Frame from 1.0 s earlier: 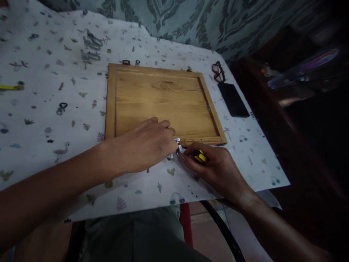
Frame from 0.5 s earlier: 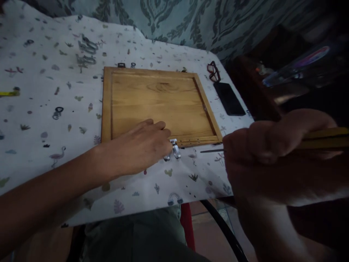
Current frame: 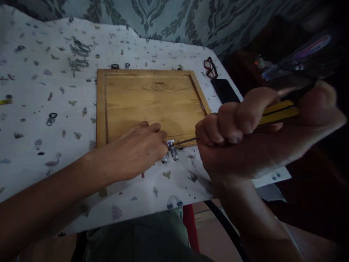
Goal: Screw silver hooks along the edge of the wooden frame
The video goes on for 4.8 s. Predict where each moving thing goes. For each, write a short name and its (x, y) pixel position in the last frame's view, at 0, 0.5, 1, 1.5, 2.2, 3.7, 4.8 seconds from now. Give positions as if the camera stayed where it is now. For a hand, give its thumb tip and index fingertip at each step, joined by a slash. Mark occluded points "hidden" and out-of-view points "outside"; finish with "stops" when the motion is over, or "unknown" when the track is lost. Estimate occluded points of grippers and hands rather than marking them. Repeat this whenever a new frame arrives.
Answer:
yellow and black screwdriver: (254, 121) (232, 125) (220, 126) (228, 138) (223, 166) (189, 155) (189, 155)
silver hook rail: (168, 149) (169, 149) (168, 149) (163, 153) (162, 153) (162, 148) (161, 149)
left hand: (153, 150)/(159, 151) (150, 149)/(159, 150) (152, 147)/(159, 151) (154, 141)/(158, 151) (153, 142)/(155, 153) (158, 142)/(154, 147) (163, 163)/(151, 145)

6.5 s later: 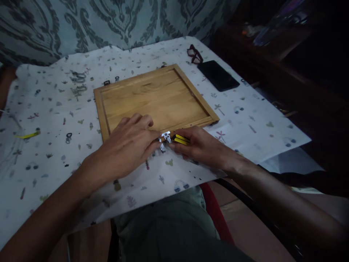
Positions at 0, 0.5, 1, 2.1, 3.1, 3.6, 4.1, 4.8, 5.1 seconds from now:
yellow and black screwdriver: (182, 139) (182, 140) (181, 140) (182, 142) (208, 116) (202, 115) (197, 115) (184, 112) (186, 114)
left hand: (159, 142)/(156, 144) (145, 138)/(162, 139) (148, 140)/(153, 145) (149, 144)/(155, 144) (145, 145)/(155, 142) (149, 145)/(156, 141) (151, 143)/(158, 141) (150, 142)/(157, 141) (149, 141)/(157, 144)
right hand: (168, 145)/(170, 149) (167, 145)/(171, 150) (167, 144)/(172, 149) (166, 146)/(172, 151) (228, 93)/(201, 119) unknown

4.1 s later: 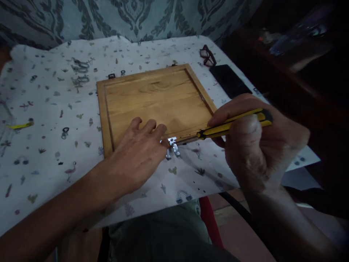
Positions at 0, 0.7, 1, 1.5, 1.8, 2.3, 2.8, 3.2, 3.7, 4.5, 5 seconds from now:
yellow and black screwdriver: (224, 129) (210, 124) (211, 126) (214, 127) (233, 122) (166, 105) (164, 113) stops
right hand: (242, 112)/(208, 126) (205, 121)/(195, 114) (199, 123)/(211, 125) (197, 127)/(201, 122) (217, 115)/(218, 116) (161, 109)/(162, 107) (186, 141)/(177, 132) (177, 161)/(170, 136) (175, 159)/(169, 139) stops

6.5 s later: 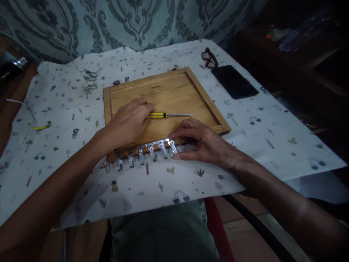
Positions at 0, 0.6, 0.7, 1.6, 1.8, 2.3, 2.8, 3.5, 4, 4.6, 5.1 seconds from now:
yellow and black screwdriver: (163, 115) (155, 104) (152, 100) (176, 113) (175, 116) (174, 118) (179, 116) (180, 115) (183, 118) (180, 117) (186, 115)
silver hook rail: (146, 151) (146, 150) (147, 150) (147, 151) (147, 151) (147, 151) (147, 151) (151, 149) (156, 149) (155, 151) (153, 149)
left hand: (149, 116)/(150, 117) (151, 103)/(147, 103) (153, 95)/(147, 94) (164, 100)/(173, 101) (166, 102)/(174, 104) (166, 106)/(175, 106) (176, 112)/(203, 98) (175, 118)/(210, 96) (181, 120)/(208, 103) (182, 123)/(217, 91) (183, 123)/(234, 95)

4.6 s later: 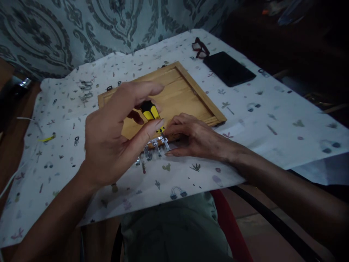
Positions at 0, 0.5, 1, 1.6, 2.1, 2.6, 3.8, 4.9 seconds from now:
yellow and black screwdriver: (153, 116) (156, 114) (157, 116) (154, 115) (157, 117) (152, 117) (149, 115) (161, 112)
silver hook rail: (149, 150) (148, 149) (154, 146) (154, 146) (156, 147) (154, 146) stops
left hand: (158, 121)/(176, 88) (158, 121)/(189, 90) (164, 121)/(175, 105) (162, 118)/(170, 99) (167, 119)/(172, 103) (162, 120)/(164, 100) (162, 120)/(168, 99) (165, 127)/(189, 78)

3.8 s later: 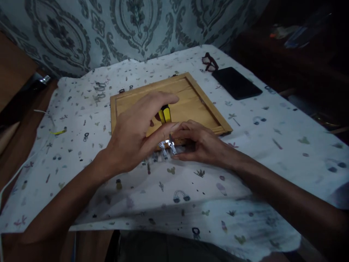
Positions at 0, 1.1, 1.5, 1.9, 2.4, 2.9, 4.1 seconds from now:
yellow and black screwdriver: (166, 116) (178, 115) (174, 118) (169, 108) (168, 112) (170, 114) (178, 114)
silver hook rail: (161, 148) (159, 149) (157, 151) stops
left hand: (177, 123)/(186, 104) (178, 129)/(208, 88) (183, 130)/(188, 94) (176, 118)/(179, 83) (172, 119)/(181, 88) (174, 123)/(188, 93) (180, 121)/(206, 104)

